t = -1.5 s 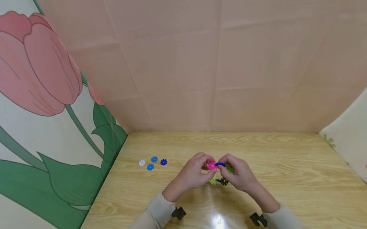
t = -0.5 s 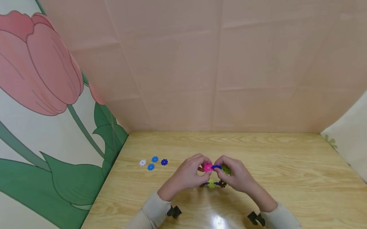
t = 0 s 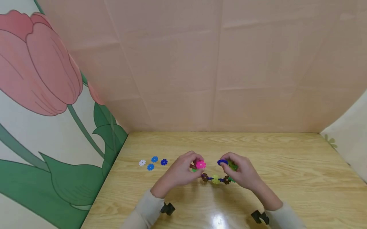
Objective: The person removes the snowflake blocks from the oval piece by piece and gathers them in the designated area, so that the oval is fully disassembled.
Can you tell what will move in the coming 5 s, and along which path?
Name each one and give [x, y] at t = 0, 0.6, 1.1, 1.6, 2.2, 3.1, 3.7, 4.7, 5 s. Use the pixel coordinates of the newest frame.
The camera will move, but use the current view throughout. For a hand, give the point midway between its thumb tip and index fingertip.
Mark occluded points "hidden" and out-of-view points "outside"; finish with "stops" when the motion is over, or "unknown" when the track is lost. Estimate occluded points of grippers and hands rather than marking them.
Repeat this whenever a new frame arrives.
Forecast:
curved chain of snowflake blocks: [227, 179] [230, 181] [230, 181] [234, 182] [236, 173] [235, 175] [233, 174] [232, 177] [231, 174]
pink snowflake block: [201, 165] [180, 165] [159, 166] [143, 169] stops
dark blue snowflake block: [222, 162] [224, 162] [223, 161] [223, 160] [225, 152] [223, 153] [217, 156] [214, 158] [213, 156]
yellow snowflake block: [232, 165] [233, 165] [229, 166] [230, 163] [232, 156] [229, 157] [225, 159] [222, 160] [221, 159]
green snowflake block: hidden [238, 167] [236, 167] [238, 166] [239, 158] [238, 159] [233, 161] [230, 161] [228, 158]
left hand: [211, 166] [189, 165] [168, 167] [152, 169] [151, 170] [165, 159] [203, 157] [224, 159] [222, 158]
right hand: [227, 165] [229, 166] [229, 167] [230, 165] [233, 157] [231, 157] [228, 160] stops

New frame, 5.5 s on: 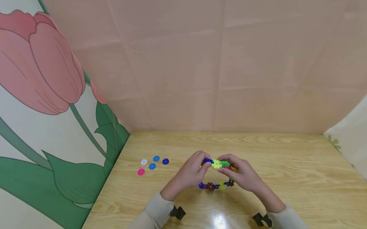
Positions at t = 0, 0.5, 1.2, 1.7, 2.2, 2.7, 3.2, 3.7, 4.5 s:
curved chain of snowflake blocks: [230, 182] [228, 183] [231, 181] [231, 179] [232, 179] [231, 180] [233, 172] [233, 174] [230, 174]
dark blue snowflake block: [208, 161] [205, 162] [188, 158] [173, 163] [162, 170] [161, 170] [163, 168] [166, 166] [166, 166]
yellow snowflake block: [217, 164] [213, 166] [218, 163] [220, 162] [221, 163] [219, 163] [221, 158] [219, 159] [216, 158]
left hand: [218, 163] [215, 165] [195, 158] [179, 162] [168, 167] [167, 168] [194, 158] [223, 159] [227, 160]
right hand: [225, 166] [222, 167] [226, 165] [230, 164] [231, 164] [230, 164] [232, 159] [231, 161] [230, 162]

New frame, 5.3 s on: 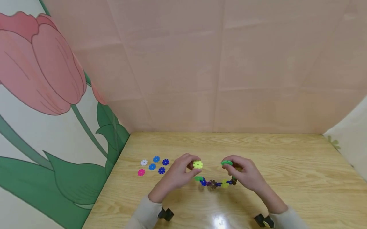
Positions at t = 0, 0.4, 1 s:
yellow snowflake block: [198, 165] [178, 168] [159, 172]
left hand: [208, 166] [187, 169] [168, 172]

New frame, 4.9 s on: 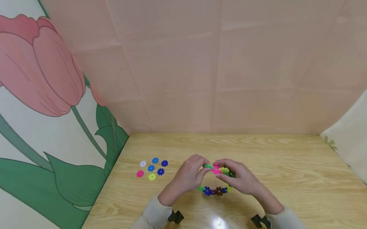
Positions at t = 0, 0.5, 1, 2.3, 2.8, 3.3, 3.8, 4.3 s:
green snowflake block: [209, 167] [208, 167] [207, 167] [165, 151] stops
left hand: [218, 169] [217, 169] [216, 168] [173, 152] [173, 150] [198, 152] [220, 169] [223, 171]

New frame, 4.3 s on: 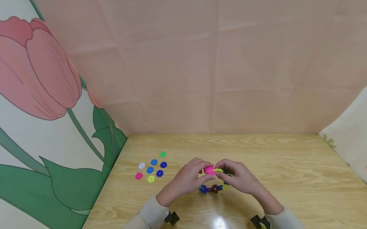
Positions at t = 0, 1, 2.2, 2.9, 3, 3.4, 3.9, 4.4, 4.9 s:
curved chain of snowflake blocks: [221, 186] [223, 185] [229, 189] [230, 189] [230, 189] [229, 185] [229, 187] [224, 185] [227, 187]
pink snowflake block: [210, 170] [206, 166] [157, 154] stops
yellow snowflake block: [218, 170] [217, 167] [220, 165] [220, 166] [219, 166] [216, 165] [212, 166] [208, 169] [205, 169]
teal snowflake block: hidden hidden [225, 170] [225, 171] [225, 171] [222, 169] [219, 170] [215, 171] [213, 171]
left hand: [222, 173] [217, 168] [166, 153] [163, 152] [163, 152] [178, 151] [202, 158] [217, 171] [215, 171]

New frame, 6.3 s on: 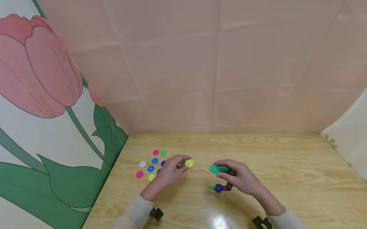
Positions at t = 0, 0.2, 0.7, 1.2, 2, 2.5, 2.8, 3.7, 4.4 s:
curved chain of snowflake blocks: [229, 186] [229, 186] [229, 186] [229, 187] [224, 190] [221, 189] [222, 190] [222, 190] [227, 192]
yellow snowflake block: [189, 163] [175, 159] [153, 154] [148, 155] [146, 158] stops
teal snowflake block: [214, 169] [214, 169] [214, 170] [213, 170] [208, 175] [207, 176] [208, 175] [201, 173] [178, 159]
left hand: [196, 163] [183, 160] [161, 155] [155, 155] [189, 160] [211, 174] [214, 175] [211, 175] [186, 158]
right hand: [223, 170] [223, 170] [222, 171] [222, 171] [220, 178] [220, 178] [220, 178] [220, 179] [223, 175]

